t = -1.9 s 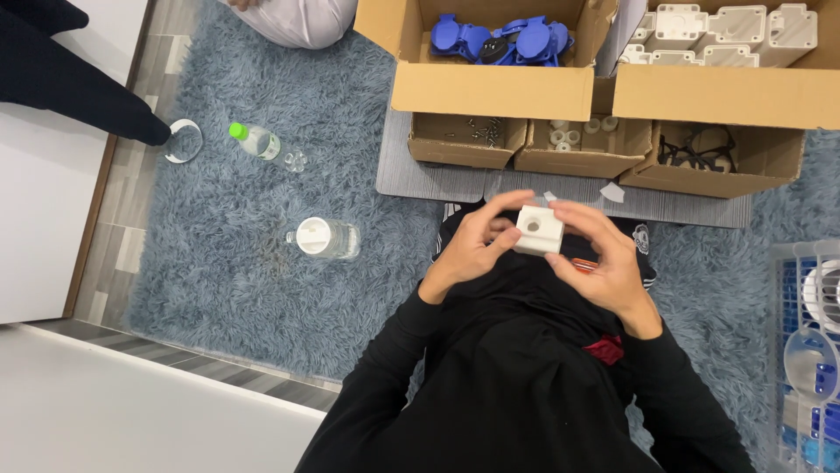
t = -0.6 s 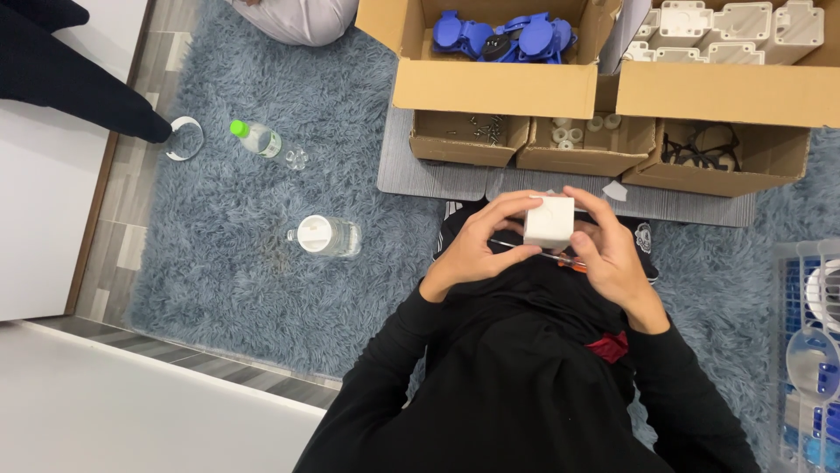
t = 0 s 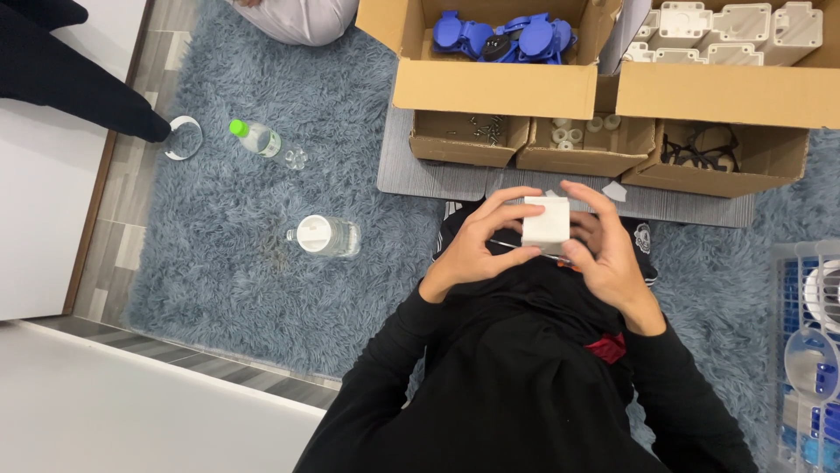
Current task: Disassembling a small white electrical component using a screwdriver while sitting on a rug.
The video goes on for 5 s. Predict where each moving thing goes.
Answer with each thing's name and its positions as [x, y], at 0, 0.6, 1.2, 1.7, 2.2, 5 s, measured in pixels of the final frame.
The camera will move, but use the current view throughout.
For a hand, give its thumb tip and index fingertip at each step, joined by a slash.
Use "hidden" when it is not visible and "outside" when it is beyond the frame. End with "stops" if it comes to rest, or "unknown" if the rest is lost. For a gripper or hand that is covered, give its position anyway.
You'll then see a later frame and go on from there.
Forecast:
white plastic housing: [546, 223] [540, 227] [547, 222] [805, 29] [807, 45] [777, 68]
orange-handled screwdriver: [559, 260] [559, 260] [559, 260] [559, 260] [559, 260] [556, 280]
left hand: [538, 252]/[542, 205] [528, 237]/[533, 189] [540, 256]/[539, 212] [534, 235]/[526, 198] [538, 234]/[532, 203] [540, 277]/[541, 275]
right hand: [562, 242]/[571, 187] [542, 254]/[556, 208] [547, 252]/[557, 205] [813, 46]/outside [814, 74]/[807, 21] outside/[838, 293]

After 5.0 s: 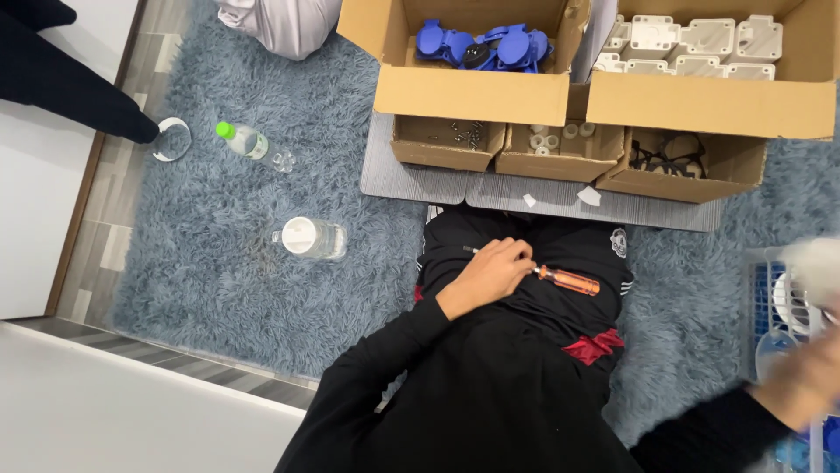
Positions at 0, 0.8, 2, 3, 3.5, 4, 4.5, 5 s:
white socket with blue cover: [814, 269] [517, 200] [488, 180] [522, 192] stops
small white round cap nut: hidden [511, 192] [472, 178] [510, 189] [513, 187] [513, 190] [515, 191] [519, 185]
left hand: [527, 271]/[528, 270] [515, 214]/[511, 183] [477, 179]/[480, 166] [538, 196]/[520, 187] [526, 193]/[523, 175] [514, 195]/[528, 179] [527, 198]/[535, 177] [535, 193]/[526, 172]
right hand: [817, 285]/[807, 285] [515, 218]/[531, 185] [527, 211]/[529, 187] [522, 209]/[545, 176] stops

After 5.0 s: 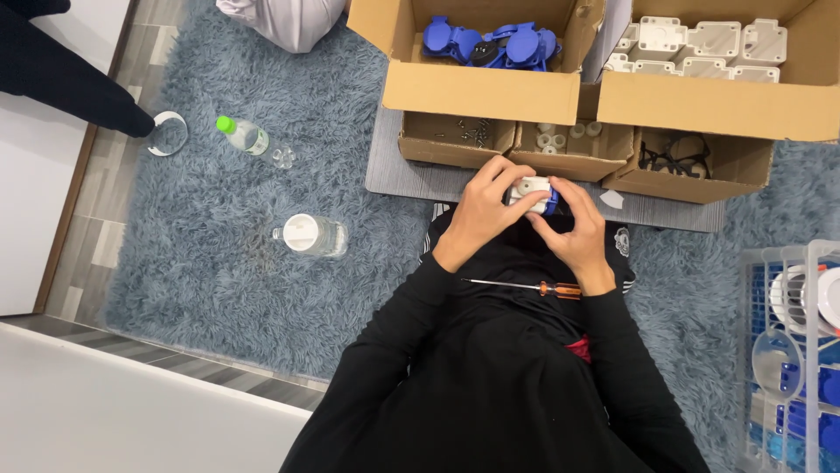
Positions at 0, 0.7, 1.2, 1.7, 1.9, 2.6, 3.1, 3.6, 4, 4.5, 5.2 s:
orange-handled screwdriver: [538, 288] [538, 288] [538, 288] [538, 288] [538, 288] [614, 275] [652, 247] [650, 241] [648, 239] stops
small white round cap nut: [526, 187] [553, 161] hidden hidden hidden hidden hidden hidden hidden hidden hidden
left hand: [542, 194]/[533, 174] [561, 168]/[555, 166] [576, 157]/[575, 150] [548, 210]/[550, 181] [547, 211]/[547, 183] [540, 211]/[545, 184] stops
right hand: [528, 211]/[553, 179] [528, 212]/[553, 180] [526, 212]/[553, 180] [535, 223]/[558, 185] [554, 278]/[556, 255] [648, 290]/[648, 273] [697, 264]/[701, 252] [696, 255]/[695, 243] [698, 239]/[684, 239] [676, 262]/[685, 240] [690, 232]/[678, 227]

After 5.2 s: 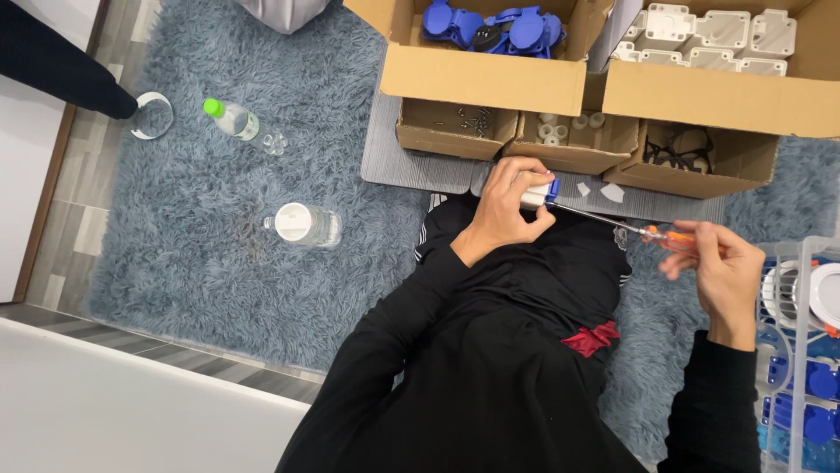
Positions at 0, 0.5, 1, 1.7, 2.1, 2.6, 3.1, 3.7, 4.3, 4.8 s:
orange-handled screwdriver: [646, 233] [645, 232] [646, 226] [645, 235] [652, 230] [652, 228] [654, 229] [662, 231] [670, 234] [673, 229]
left hand: [542, 206]/[549, 178] [542, 205]/[549, 179] [542, 207]/[548, 182] [542, 208]/[548, 182] [542, 208]/[548, 182] [543, 208]/[548, 182] [543, 209]/[549, 182] [549, 207]/[550, 180] [514, 165]/[516, 158] [537, 198]/[535, 180]
right hand: [692, 230]/[680, 224] [690, 233]/[680, 224] [684, 241]/[686, 222] [693, 230]/[682, 227] [697, 234]/[691, 222] [697, 232]/[691, 222] [698, 234]/[693, 221] [704, 249]/[712, 234] [718, 250]/[722, 238] [715, 252]/[726, 237]

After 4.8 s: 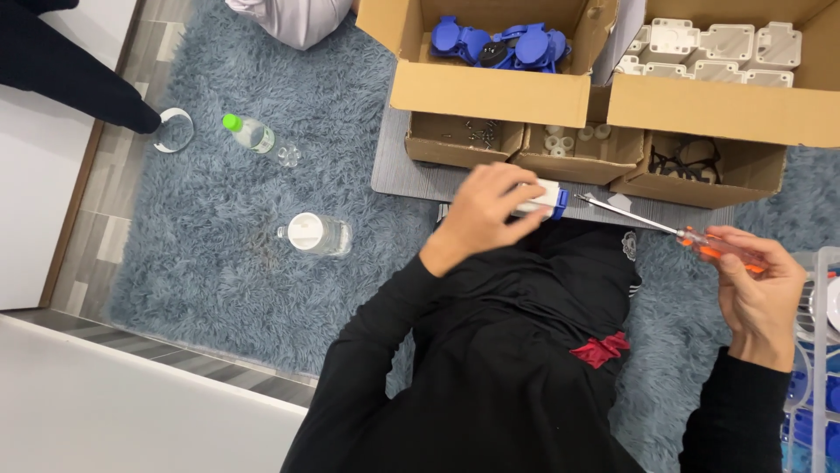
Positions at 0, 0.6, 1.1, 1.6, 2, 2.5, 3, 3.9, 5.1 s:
orange-handled screwdriver: [680, 235] [677, 237] [660, 243] [656, 242] [654, 242] [649, 242] [645, 246] [650, 241] [654, 238]
left hand: [540, 204]/[538, 188] [548, 224]/[561, 186] [553, 230]/[556, 205] [549, 220]/[553, 206] stops
right hand: [724, 259]/[734, 244] [735, 251]/[734, 242] [714, 255]/[715, 245] [706, 252]/[705, 243] [705, 242]/[690, 242] [685, 255]/[682, 242] [691, 241]/[680, 243] [683, 263]/[695, 245] [682, 263]/[698, 241]

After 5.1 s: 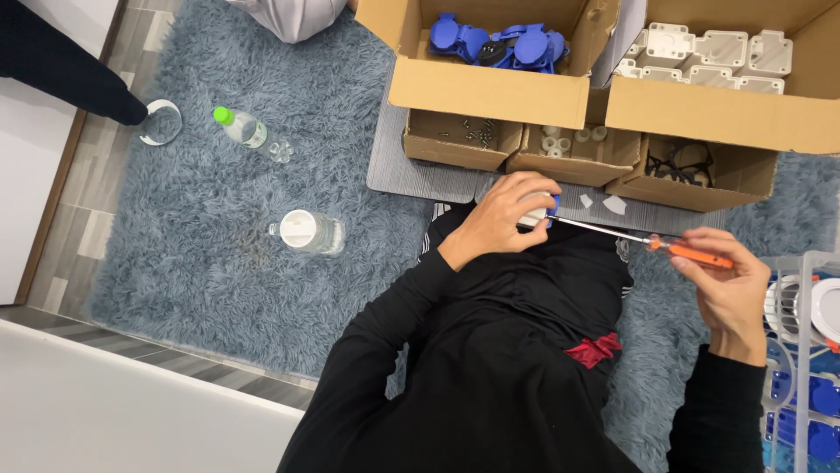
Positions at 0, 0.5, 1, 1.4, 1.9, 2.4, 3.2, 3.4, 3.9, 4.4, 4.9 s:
orange-handled screwdriver: [650, 242] [649, 245] [646, 240] [645, 238] [652, 240] [653, 237] [654, 237] [651, 233] [657, 235] [664, 236] [639, 260]
right hand: [677, 267]/[694, 245] [684, 256]/[697, 244] [690, 244]/[685, 235] [675, 262]/[690, 238] [682, 262]/[694, 246] [690, 249]/[693, 238] [690, 258]/[701, 241] [685, 251]/[687, 226] [694, 254]/[702, 235] [705, 257]/[711, 243] [680, 278]/[676, 265]

